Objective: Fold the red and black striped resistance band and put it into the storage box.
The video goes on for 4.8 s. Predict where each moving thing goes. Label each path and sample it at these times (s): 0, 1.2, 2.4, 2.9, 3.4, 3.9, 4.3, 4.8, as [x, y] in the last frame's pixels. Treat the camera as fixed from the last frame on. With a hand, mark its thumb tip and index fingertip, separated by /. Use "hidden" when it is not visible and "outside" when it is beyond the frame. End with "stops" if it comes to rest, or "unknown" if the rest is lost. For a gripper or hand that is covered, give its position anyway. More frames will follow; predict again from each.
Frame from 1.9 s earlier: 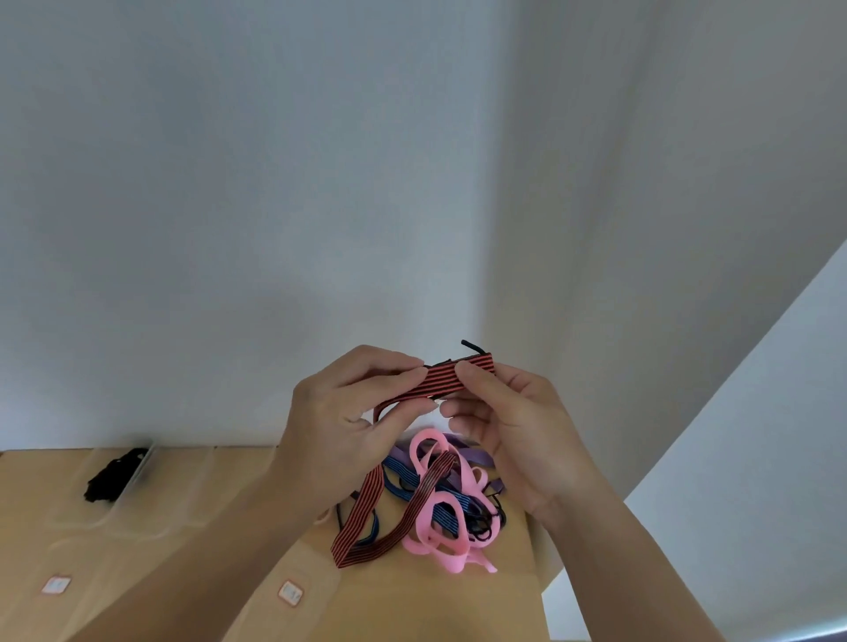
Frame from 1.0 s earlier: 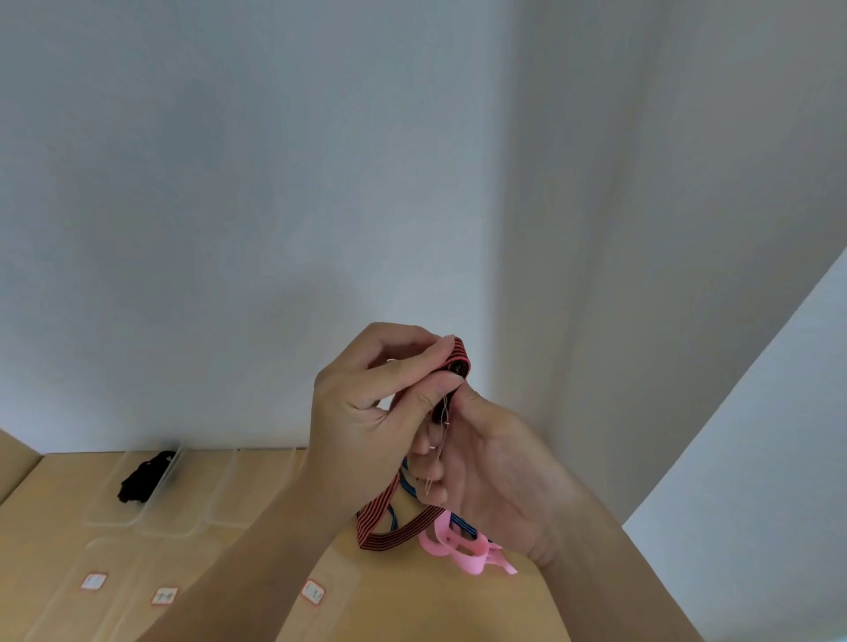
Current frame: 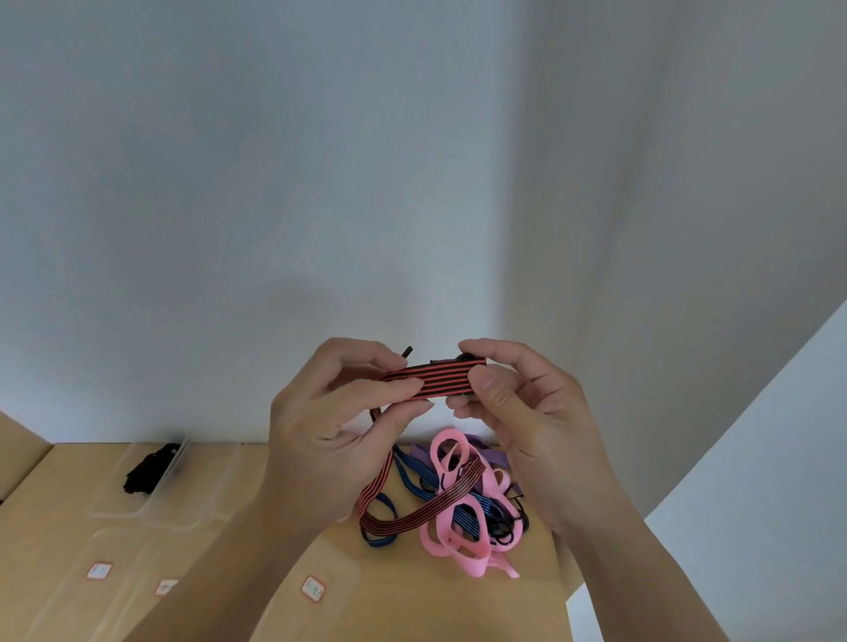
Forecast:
red and black striped resistance band: [441, 379] [450, 362] [487, 352] [477, 392] [482, 380] [436, 376] [445, 363] [499, 439]
left hand: [419, 394]/[414, 370] [448, 347]/[427, 311] [438, 351]/[443, 339] [458, 384]/[465, 374] [485, 387]/[477, 375] [434, 369]/[411, 322] [435, 371]/[416, 334] [493, 418]/[478, 364]
right hand: [473, 368]/[461, 348] [469, 379]/[456, 346] [537, 358]/[515, 335] [509, 373]/[492, 354] [499, 351]/[493, 352] [462, 385]/[441, 355] [480, 374]/[467, 340] [487, 367]/[465, 358]

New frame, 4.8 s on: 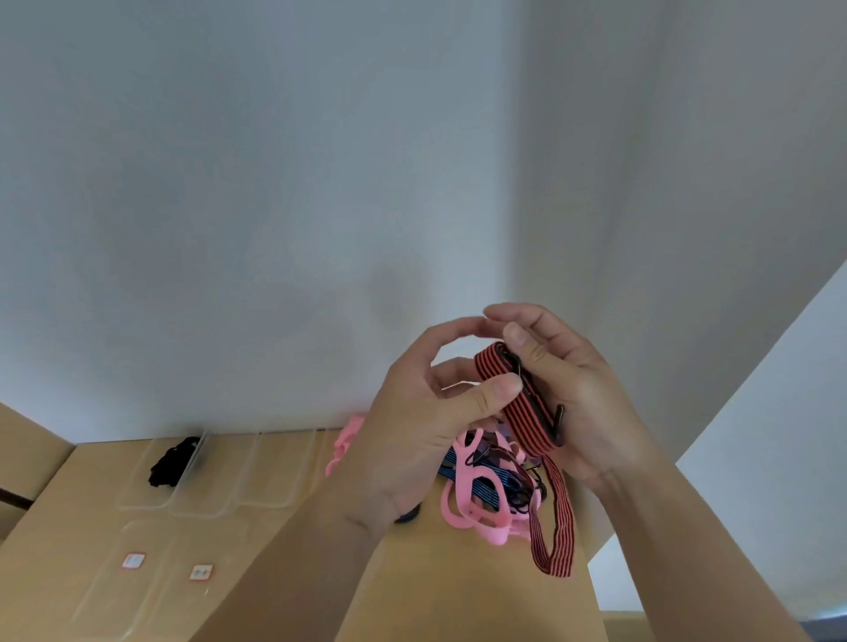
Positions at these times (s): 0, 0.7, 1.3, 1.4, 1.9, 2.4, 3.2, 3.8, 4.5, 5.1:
red and black striped resistance band: [523, 401] [495, 358] [503, 356] [506, 347] [508, 333] [495, 368] [486, 368] [476, 376] [471, 344] [493, 371]
left hand: [517, 380]/[496, 332] [477, 355]/[488, 346] [469, 371]/[491, 331] [492, 372]/[495, 328] [498, 339]/[515, 347] [479, 372]/[481, 341] [491, 378]/[494, 351] [473, 363]/[479, 380] [473, 350]/[468, 329] [476, 348]/[482, 391]
right hand: [507, 331]/[483, 326] [489, 350]/[494, 401] [501, 327]/[493, 374] [506, 330]/[507, 372] [509, 332]/[543, 386] [498, 329]/[524, 384] [507, 327]/[518, 389] [488, 352]/[493, 389] [504, 333]/[465, 385] [500, 331]/[486, 408]

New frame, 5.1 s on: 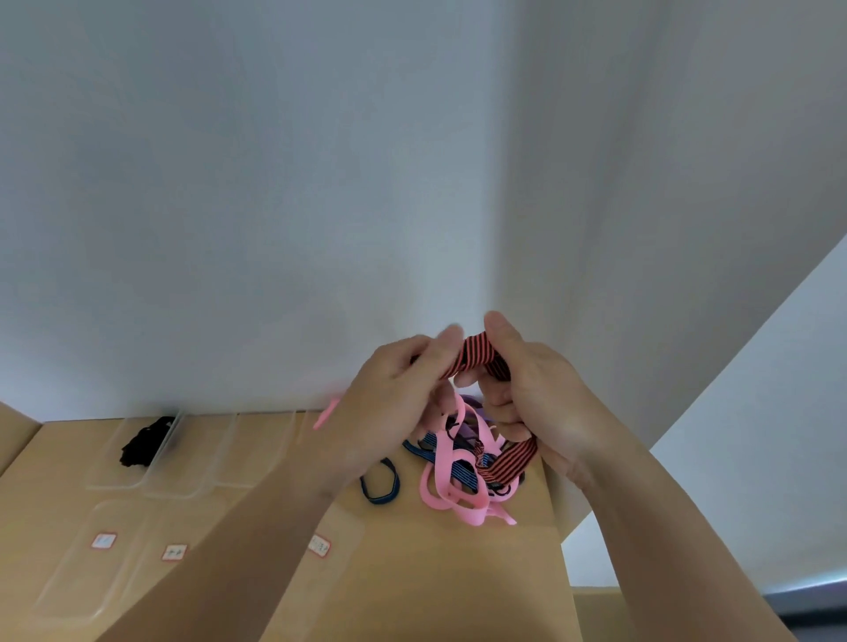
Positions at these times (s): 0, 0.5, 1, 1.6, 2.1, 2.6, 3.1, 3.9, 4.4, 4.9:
red and black striped resistance band: [475, 353] [475, 337] [489, 342] [501, 334] [474, 326] [461, 322] [412, 330] [361, 349] [348, 370] [313, 374]
left hand: [458, 329]/[464, 374] [465, 342]/[451, 356] [487, 348]/[461, 367] [486, 333]/[480, 374] [468, 346]/[435, 339] [443, 323]/[449, 371] [390, 360]/[372, 372] [347, 361]/[344, 366] [325, 395]/[326, 409] [288, 349]/[300, 414]
right hand: [483, 313]/[467, 392] [508, 313]/[479, 398] [506, 308]/[493, 377] [512, 304]/[488, 366] [491, 286]/[477, 354] [473, 300]/[458, 367] [414, 302]/[393, 358] [381, 334]/[327, 420] [356, 341]/[325, 410] [289, 358]/[280, 426]

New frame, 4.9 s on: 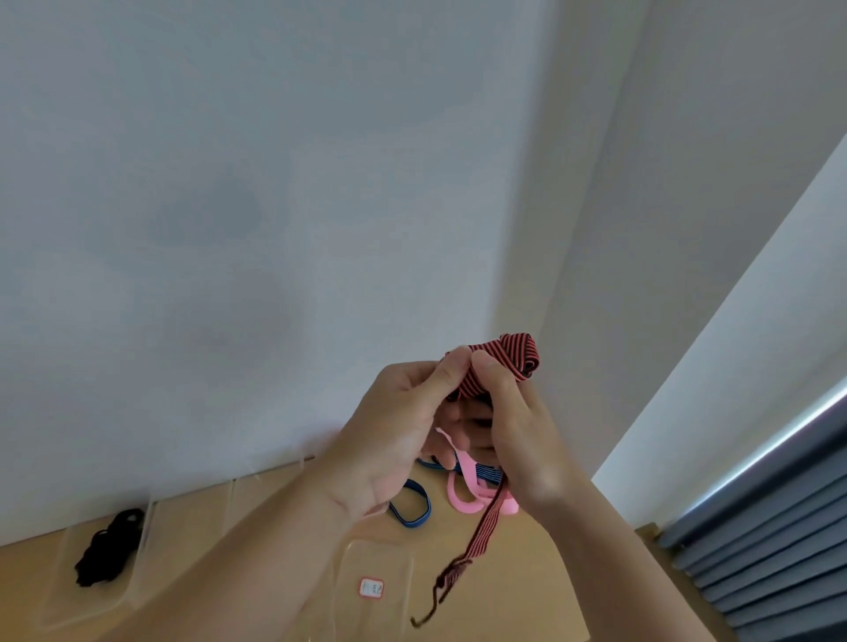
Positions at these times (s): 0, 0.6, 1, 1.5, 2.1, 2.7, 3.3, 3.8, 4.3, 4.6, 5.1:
red and black striped resistance band: [495, 360] [468, 370] [465, 382] [444, 373] [453, 366] [461, 377] [448, 359] [442, 359] [442, 410] [447, 407] [430, 399]
left hand: [469, 344]/[485, 398] [467, 387]/[432, 369] [452, 369]/[425, 440] [455, 372]/[423, 401] [468, 377]/[430, 379] [445, 362]/[443, 421] [439, 378]/[421, 373] [444, 360]/[436, 392] [478, 355]/[486, 401] [482, 375]/[464, 391] [458, 370]/[445, 372]
right hand: [474, 350]/[460, 416] [493, 332]/[491, 397] [475, 347]/[455, 407] [479, 357]/[486, 416] [495, 342]/[488, 410] [481, 350]/[511, 401] [486, 323]/[445, 406] [464, 337]/[448, 411] [455, 342]/[433, 424] [469, 349]/[431, 431] [463, 439]/[454, 391]

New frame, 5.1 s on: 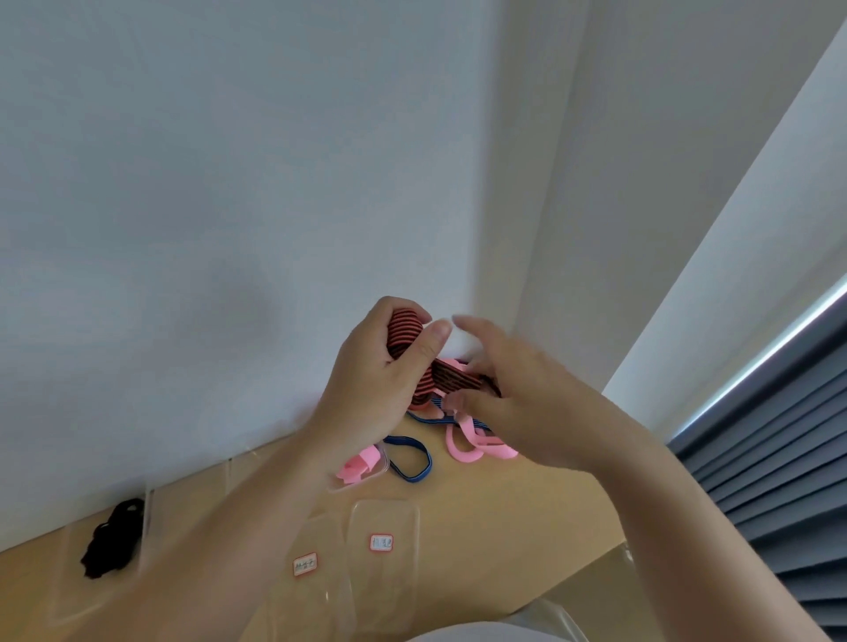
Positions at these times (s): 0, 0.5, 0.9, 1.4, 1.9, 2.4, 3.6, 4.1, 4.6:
red and black striped resistance band: [416, 355] [393, 334] [406, 345] [445, 379] [454, 364] [429, 366] [414, 392] stops
left hand: [442, 320]/[429, 324] [417, 286]/[406, 298] [387, 306]/[414, 313] [463, 346]/[449, 341] [460, 328]/[454, 329] [452, 319]/[467, 349] [409, 351]/[432, 382] [415, 347]/[467, 366] [451, 369]/[442, 359]
right hand: [455, 391]/[440, 344] [479, 362]/[452, 393] [481, 324]/[465, 352] [489, 318]/[472, 351] [428, 384]/[462, 374] [433, 348]/[428, 366] [440, 376]/[417, 385] [467, 358]/[438, 393] [470, 377]/[438, 409]

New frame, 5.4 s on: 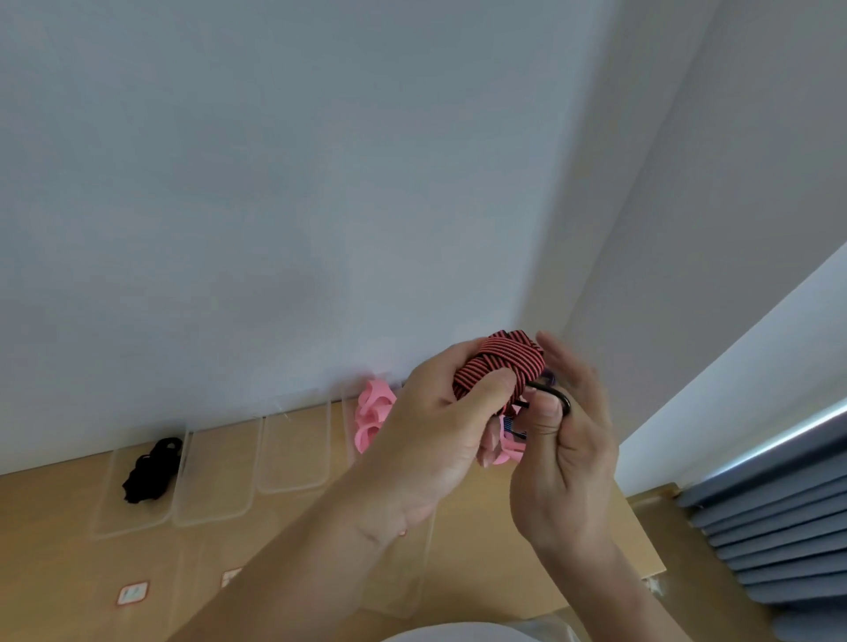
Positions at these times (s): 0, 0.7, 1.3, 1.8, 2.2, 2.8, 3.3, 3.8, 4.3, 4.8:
red and black striped resistance band: [498, 368] [485, 378] [466, 351] [471, 396] [486, 390] [492, 359] [483, 327] [502, 333] [545, 340] [556, 355]
left hand: [507, 374]/[524, 364] [500, 401]/[510, 344] [505, 335]/[514, 320] [504, 403]/[532, 359] [522, 408]/[556, 315] [514, 394]/[518, 318] [505, 338]/[491, 287] [524, 326]/[518, 286] [560, 354]/[561, 302] [565, 367]/[585, 318]
right hand: [555, 384]/[500, 410] [541, 364]/[499, 401] [525, 360]/[478, 399] [536, 370]/[504, 439] [545, 342]/[511, 402] [568, 308]/[505, 367] [578, 283]/[514, 342] [572, 270]/[538, 346] [596, 266]/[549, 316] [619, 268]/[584, 342]

